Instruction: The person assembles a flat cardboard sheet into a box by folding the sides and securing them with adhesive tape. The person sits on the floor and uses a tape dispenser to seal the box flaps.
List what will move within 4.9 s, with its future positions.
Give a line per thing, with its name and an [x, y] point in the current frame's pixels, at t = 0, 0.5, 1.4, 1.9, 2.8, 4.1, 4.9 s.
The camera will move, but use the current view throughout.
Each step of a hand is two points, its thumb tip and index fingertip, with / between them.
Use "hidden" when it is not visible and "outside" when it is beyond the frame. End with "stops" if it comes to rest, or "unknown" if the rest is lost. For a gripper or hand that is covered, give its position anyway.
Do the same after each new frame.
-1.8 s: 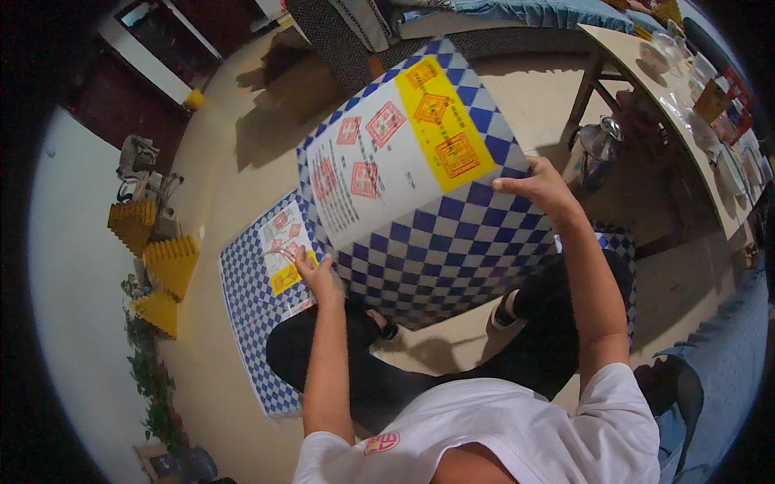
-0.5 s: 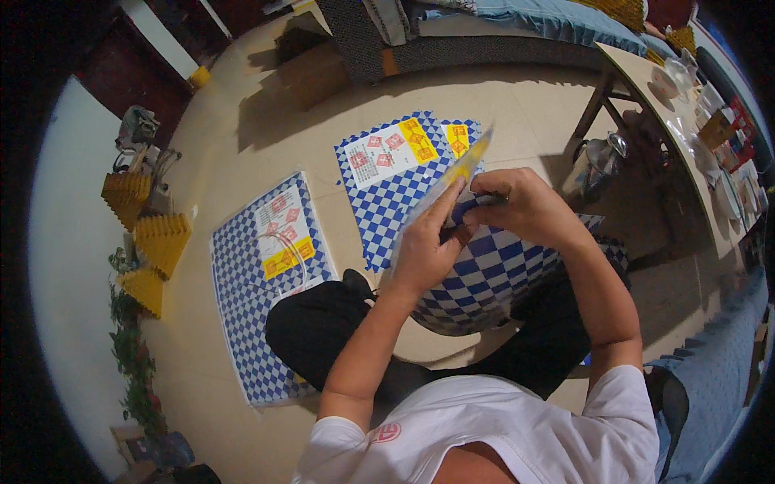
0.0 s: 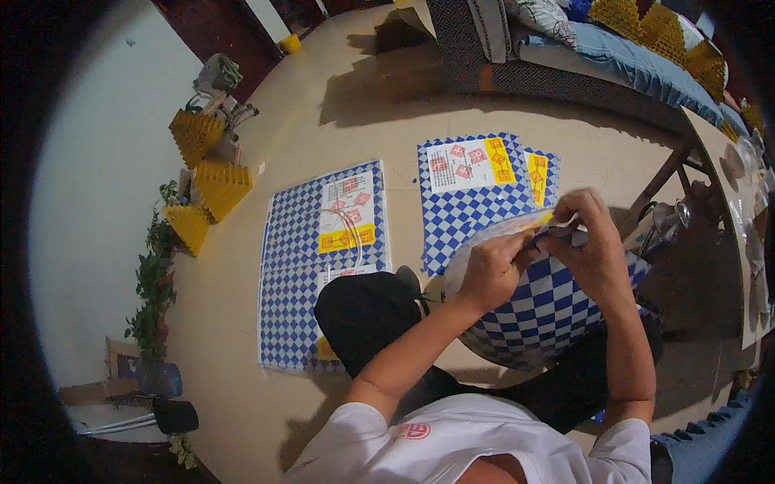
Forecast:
blue and white checkered cardboard sheet: [541, 290] [553, 276] [519, 237] [503, 270] [474, 284] [497, 285] [490, 277]
left hand: [523, 249]/[533, 229] [516, 262]/[514, 251] [405, 226]/[410, 229] [419, 210]/[425, 207] [494, 208]/[491, 207] [499, 222]/[498, 189] [466, 215]/[466, 204]
right hand: [544, 240]/[553, 213] [575, 193]/[580, 182] [649, 183]/[645, 182] [612, 235]/[618, 227] [507, 239]/[516, 203] [505, 237]/[519, 202] [479, 246]/[498, 208]

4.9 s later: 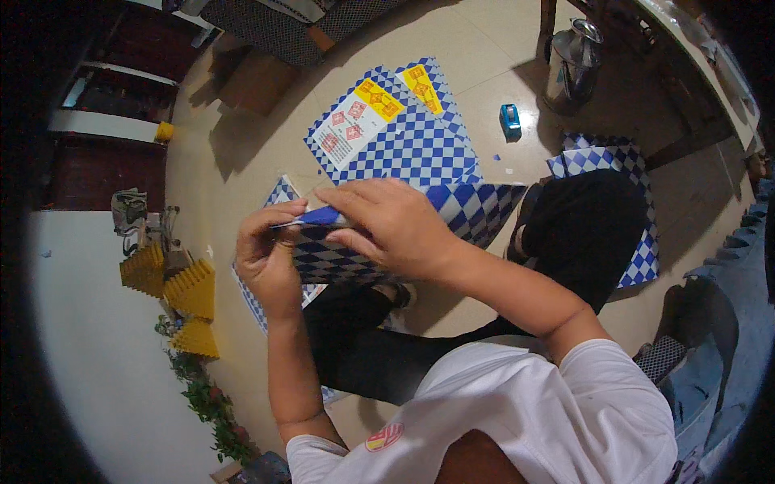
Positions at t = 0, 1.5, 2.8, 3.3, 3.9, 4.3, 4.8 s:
blue and white checkered cardboard sheet: [363, 260] [372, 259] [363, 236] [386, 243] [387, 240] [387, 231] [392, 229]
left hand: [298, 223]/[287, 216] [267, 229]/[265, 225] [306, 237]/[300, 229] [297, 241]/[290, 238] [346, 231]/[345, 224] [348, 231]/[346, 224] [360, 232]/[362, 220]
right hand: [334, 238]/[322, 192] [343, 238]/[348, 208] [362, 234]/[366, 226] [392, 223]/[395, 208] [388, 228]/[385, 210] [407, 215]/[412, 208] [425, 210]/[434, 202]

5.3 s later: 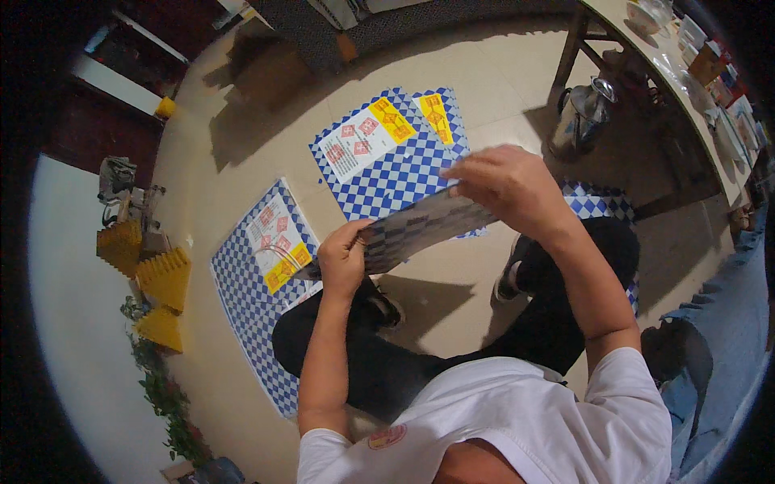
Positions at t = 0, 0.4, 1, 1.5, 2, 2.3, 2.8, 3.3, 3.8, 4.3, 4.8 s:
blue and white checkered cardboard sheet: [414, 230] [408, 206] [416, 213] [407, 192] [428, 218] [422, 225] [426, 224] [424, 220] [426, 224] [424, 229] [423, 233]
left hand: [361, 234]/[368, 222] [324, 235]/[321, 225] [333, 240]/[335, 231] [342, 230]/[338, 217] [330, 229]/[342, 217] [328, 239]/[338, 225] [329, 237]/[339, 224] [324, 267]/[328, 253] [369, 288]/[362, 284] [373, 290]/[363, 281] [380, 292]/[366, 278]
right hand: [460, 190]/[450, 166] [521, 130]/[534, 102] [515, 146]/[508, 131] [532, 140]/[526, 138] [515, 174]/[509, 169] [506, 183]/[501, 181] [510, 182]/[506, 181] [515, 205]/[507, 193] [491, 246]/[491, 239] stops

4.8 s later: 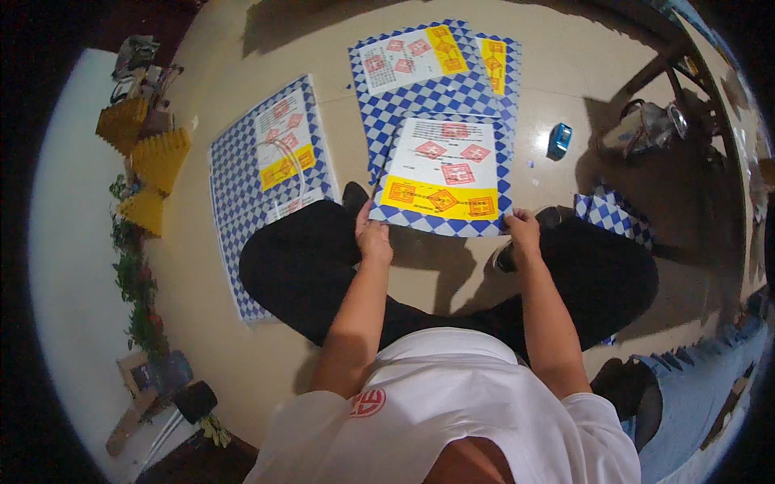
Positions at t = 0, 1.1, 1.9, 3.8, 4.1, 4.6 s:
blue and white checkered cardboard sheet: [446, 172] [460, 163] [459, 191] [485, 218] [480, 221] [508, 236]
left hand: [380, 218]/[369, 199] [411, 165]/[412, 109] [454, 193]/[453, 171] [409, 184]/[407, 171] [407, 183]/[396, 157] [403, 204]/[416, 182]
right hand: [505, 215]/[509, 209] [464, 193]/[459, 176] [476, 187]/[474, 158] [429, 184]/[434, 189] [422, 185]/[424, 193] [410, 195]/[410, 203]

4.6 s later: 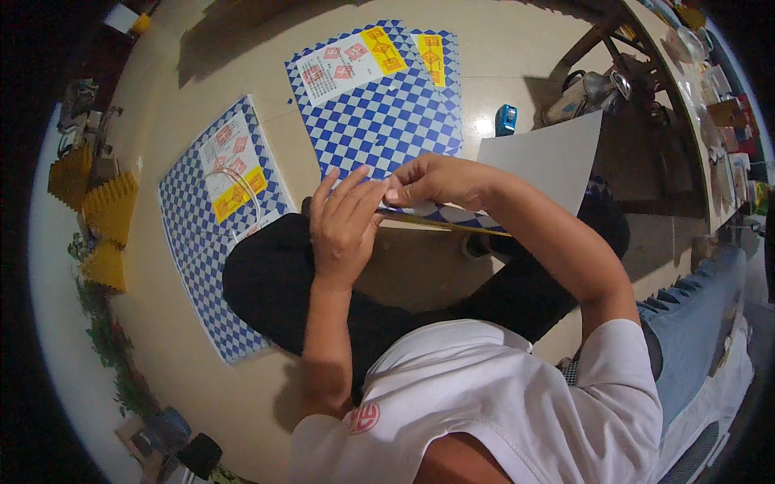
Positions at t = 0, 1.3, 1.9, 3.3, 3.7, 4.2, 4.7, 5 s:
blue and white checkered cardboard sheet: [484, 218] [490, 215] [490, 211] [472, 209] [480, 207] [493, 205] [461, 206] [473, 203]
left hand: [374, 209]/[386, 184] [411, 229]/[427, 194] [416, 232]/[430, 184] [422, 220]/[449, 182] [418, 211]/[439, 184] [426, 212]/[435, 185] [409, 207]/[421, 191] [341, 192]/[353, 181]
right hand: [382, 197]/[381, 206] [506, 213]/[510, 208] [507, 205]/[506, 201] [487, 202]/[480, 199] [502, 199]/[499, 190] [518, 200]/[508, 188] [490, 211]/[479, 190] [497, 213]/[490, 193]

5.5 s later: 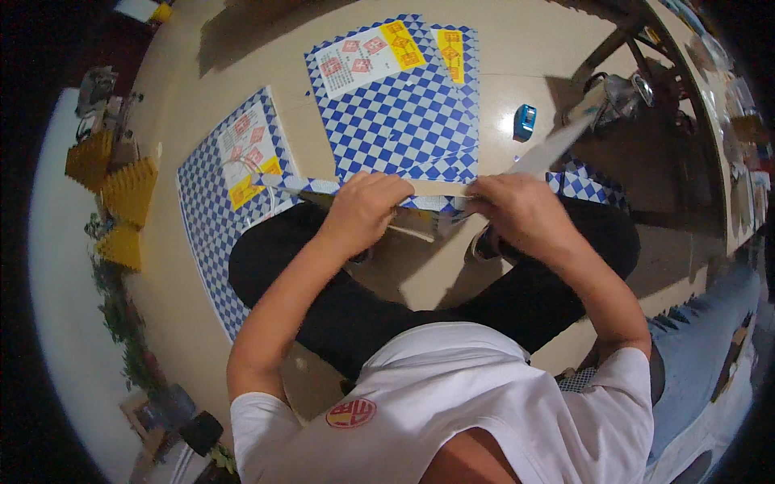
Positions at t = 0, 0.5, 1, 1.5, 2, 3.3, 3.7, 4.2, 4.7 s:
blue and white checkered cardboard sheet: [454, 206] [445, 207] [442, 202] [426, 200] [428, 199] [448, 162] [468, 125] [414, 191] [418, 198]
left hand: [394, 212]/[409, 192] [414, 206]/[431, 170] [416, 216]/[440, 176] [411, 207]/[418, 191] [401, 202]/[402, 194] [372, 171]/[375, 164] [350, 148]/[355, 139] [403, 210]/[393, 203] [399, 209]/[389, 194]
right hand: [479, 207]/[477, 195] [470, 204]/[473, 198] [459, 196]/[467, 195] [450, 206]/[444, 190] [494, 190]/[485, 173] [563, 118]/[563, 108] [581, 139]/[604, 104] [429, 207]/[436, 203] [419, 193]/[426, 201]

